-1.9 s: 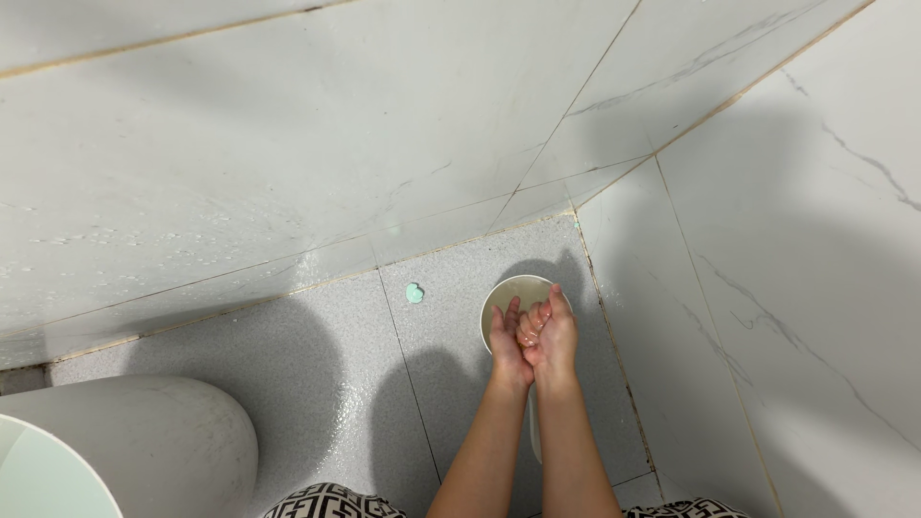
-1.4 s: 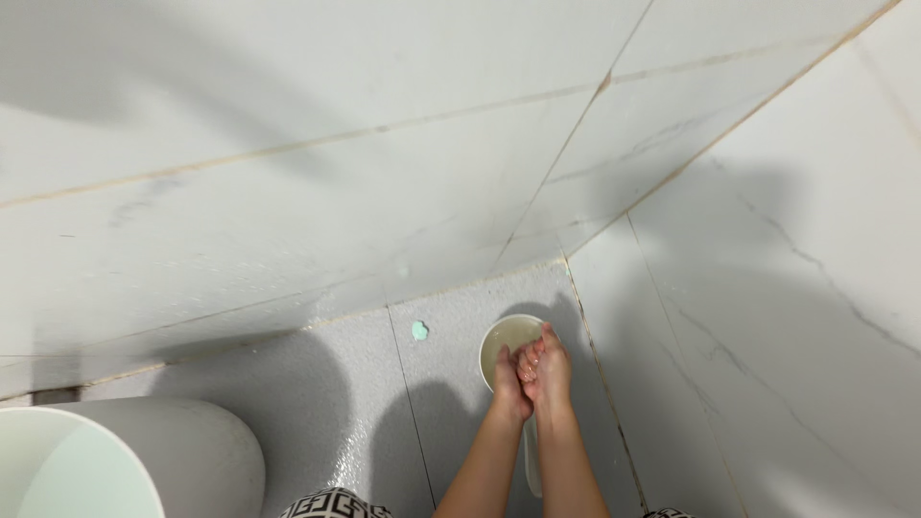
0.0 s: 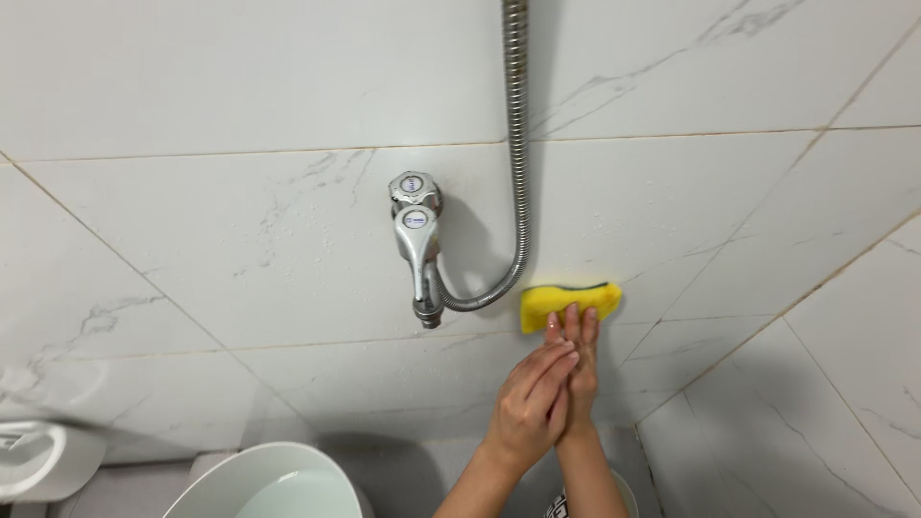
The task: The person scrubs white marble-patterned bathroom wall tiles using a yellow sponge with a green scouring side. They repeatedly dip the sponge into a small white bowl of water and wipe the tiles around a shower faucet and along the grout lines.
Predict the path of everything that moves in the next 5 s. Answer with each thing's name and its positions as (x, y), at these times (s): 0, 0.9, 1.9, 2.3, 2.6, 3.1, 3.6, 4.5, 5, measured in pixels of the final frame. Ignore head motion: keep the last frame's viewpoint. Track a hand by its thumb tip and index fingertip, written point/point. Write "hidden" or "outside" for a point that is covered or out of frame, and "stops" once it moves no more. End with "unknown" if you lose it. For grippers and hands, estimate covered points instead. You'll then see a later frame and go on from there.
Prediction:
yellow sponge with green scouring side: (570, 305) (611, 321) (770, 212) (671, 340) (808, 227) (791, 325) outside outside (776, 342)
left hand: (562, 382)/(571, 355) (591, 370)/(600, 324) (744, 316)/(745, 239) (690, 368)/(692, 312) (776, 314)/(786, 237) (762, 370)/(778, 319) (896, 316)/outside (903, 296)/outside (755, 395)/(771, 342)
right hand: (544, 344)/(554, 315) (577, 364)/(598, 319) (624, 311)/(660, 275) (620, 346)/(652, 312) (718, 277)/(777, 235) (720, 341)/(765, 307) (809, 264)/(913, 230) unknown

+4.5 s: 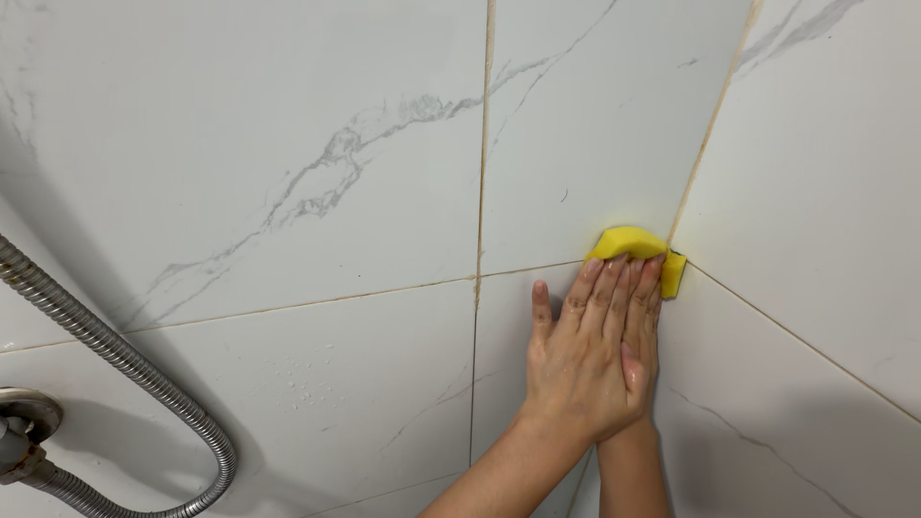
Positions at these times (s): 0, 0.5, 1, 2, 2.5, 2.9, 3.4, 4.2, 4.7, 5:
yellow sponge with green scouring side: (639, 253) (585, 400) (487, 438) (550, 366) (582, 301) (465, 385) (388, 340) (314, 368) (261, 404) (235, 330)
ribbed metal shower hose: (40, 288) (40, 288) (40, 288) (40, 288) (40, 288) (40, 288) (40, 288) (40, 288) (35, 306) (12, 310)
left hand: (626, 349)/(625, 265) (581, 462)/(577, 402) (487, 505)/(461, 451) (535, 449)/(521, 378) (563, 391)/(552, 316) (458, 477)/(433, 407) (384, 448)/(340, 372) (314, 461)/(266, 400) (267, 492)/(211, 432) (235, 454)/(165, 398)

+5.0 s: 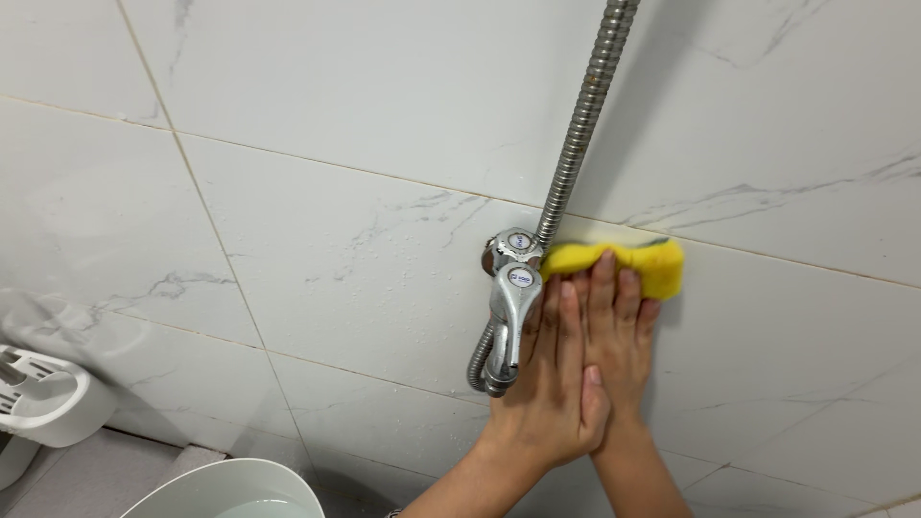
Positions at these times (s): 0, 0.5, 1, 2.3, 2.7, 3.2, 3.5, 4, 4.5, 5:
yellow sponge with green scouring side: (613, 266) (602, 273) (625, 300) (590, 315) (644, 252) (732, 268) (582, 228) (620, 210) (595, 333) (601, 294)
ribbed metal shower hose: (564, 176) (562, 172) (574, 163) (561, 166) (560, 183) (618, 187) (486, 170) (531, 162) (622, 191) (532, 168)
left hand: (587, 377)/(559, 298) (580, 378)/(550, 312) (574, 400)/(548, 323) (564, 426)/(544, 364) (611, 427)/(599, 355) (617, 453)/(614, 383) (561, 437)/(549, 370) (551, 447)/(544, 374) (583, 441)/(576, 368) (552, 455)/(552, 393)
right hand: (558, 322)/(578, 274) (550, 324)/(568, 279) (557, 328)/(570, 296) (525, 354)/(538, 315) (574, 285)/(586, 241) (621, 285)/(668, 238) (521, 273)/(524, 226) (540, 253)/(547, 194) (534, 352)/(557, 325) (540, 319)/(549, 285)

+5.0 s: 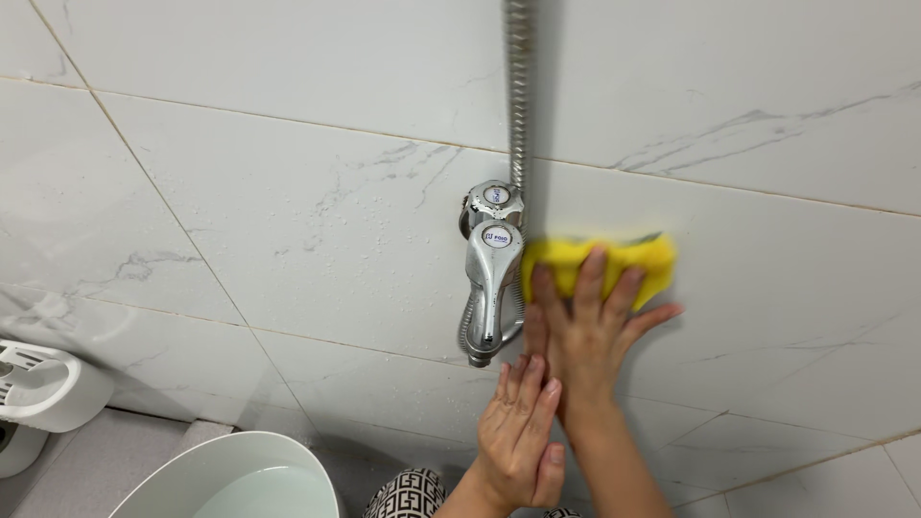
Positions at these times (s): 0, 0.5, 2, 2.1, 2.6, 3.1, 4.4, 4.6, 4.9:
yellow sponge with green scouring side: (597, 269) (659, 294) (650, 312) (654, 306) (690, 293) (697, 237) (646, 348) (604, 376) (718, 406)
ribbed metal shower hose: (518, 137) (742, 238) (561, 161) (565, 163) (683, 182) (579, 207) (651, 214) (642, 204) (642, 204)
left hand: (551, 439)/(549, 376) (572, 431)/(563, 360) (586, 382)/(578, 321) (585, 382)/(579, 322) (579, 331)/(551, 295) (548, 403)/(540, 372) (592, 367)/(589, 340) (625, 438)/(640, 400) (726, 480)/(749, 425)
right hand: (534, 298)/(542, 262) (579, 327)/(594, 295) (576, 332)/(598, 291) (578, 331)/(603, 291) (610, 330)/(623, 290) (604, 285)/(617, 233) (580, 363)/(600, 329) (564, 395)/(607, 374) (637, 406)/(693, 400)

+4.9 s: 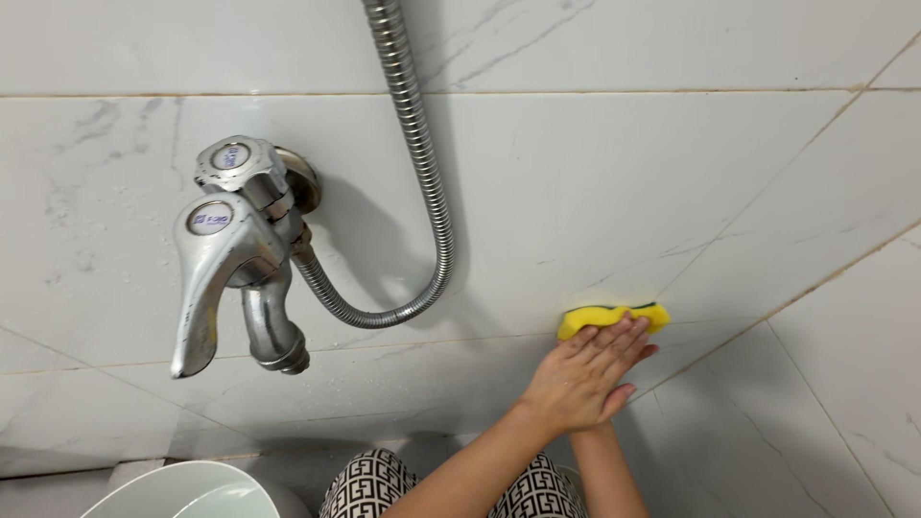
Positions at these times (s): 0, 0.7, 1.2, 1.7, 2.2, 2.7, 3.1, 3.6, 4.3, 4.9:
yellow sponge with green scouring side: (613, 321) (372, 289) (354, 289) (337, 212) (371, 238) (339, 306) (317, 294) (281, 330) (285, 276) (233, 233)
left hand: (628, 388)/(641, 333) (401, 354)/(391, 297) (379, 355)/(358, 295) (330, 307)/(278, 228) (361, 328)/(335, 254) (345, 365)/(302, 313) (325, 359)/(277, 299) (295, 381)/(248, 339) (274, 358)/(238, 281) (229, 325)/(184, 238)
right hand: (545, 339)/(588, 322) (368, 316)/(383, 282) (338, 331)/(336, 291) (334, 272)/(359, 213) (362, 293)/(375, 241) (335, 344)/(321, 304) (302, 334)/(292, 291) (293, 368)/(262, 338) (256, 328)/(261, 276) (213, 258)/(222, 187)

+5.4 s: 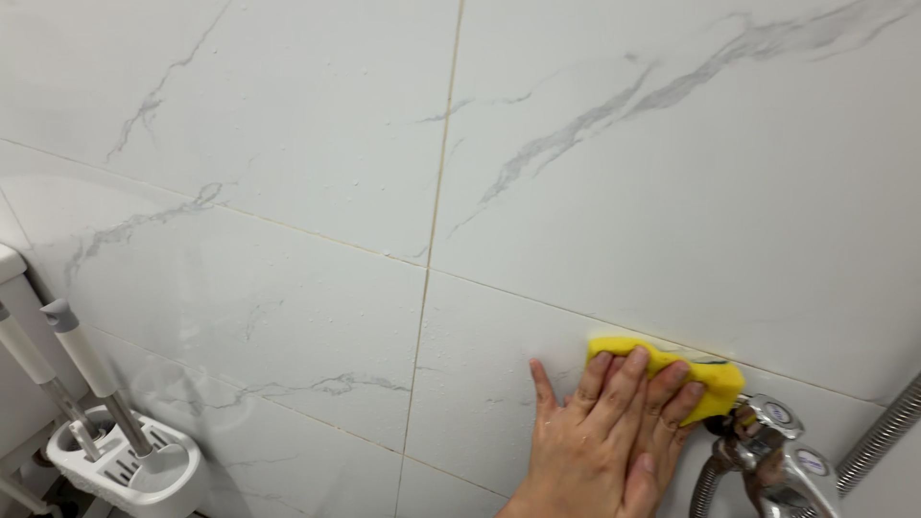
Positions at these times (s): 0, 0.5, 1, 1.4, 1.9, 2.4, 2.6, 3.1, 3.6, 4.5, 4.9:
yellow sponge with green scouring side: (666, 374) (525, 282) (498, 282) (476, 287) (472, 397) (498, 248) (463, 333) (512, 464) (557, 310) (614, 445) (568, 420)
left hand: (643, 444)/(651, 362) (504, 365)/(488, 285) (480, 372)/(462, 295) (470, 373)/(449, 296) (474, 459)/(453, 398) (483, 344)/(467, 260) (466, 412)/(441, 341) (524, 504)/(499, 459) (543, 399)/(531, 313) outside/(609, 447) (587, 501)/(564, 424)
right hand: (533, 377)/(592, 334) (477, 327)/(508, 275) (463, 338)/(477, 287) (439, 339)/(448, 288) (456, 434)/(449, 398) (458, 297)/(466, 245) (460, 381)/(443, 334) (501, 491)/(496, 462) (514, 351)/(538, 301) (586, 480)/(590, 437) (554, 452)/(550, 415)

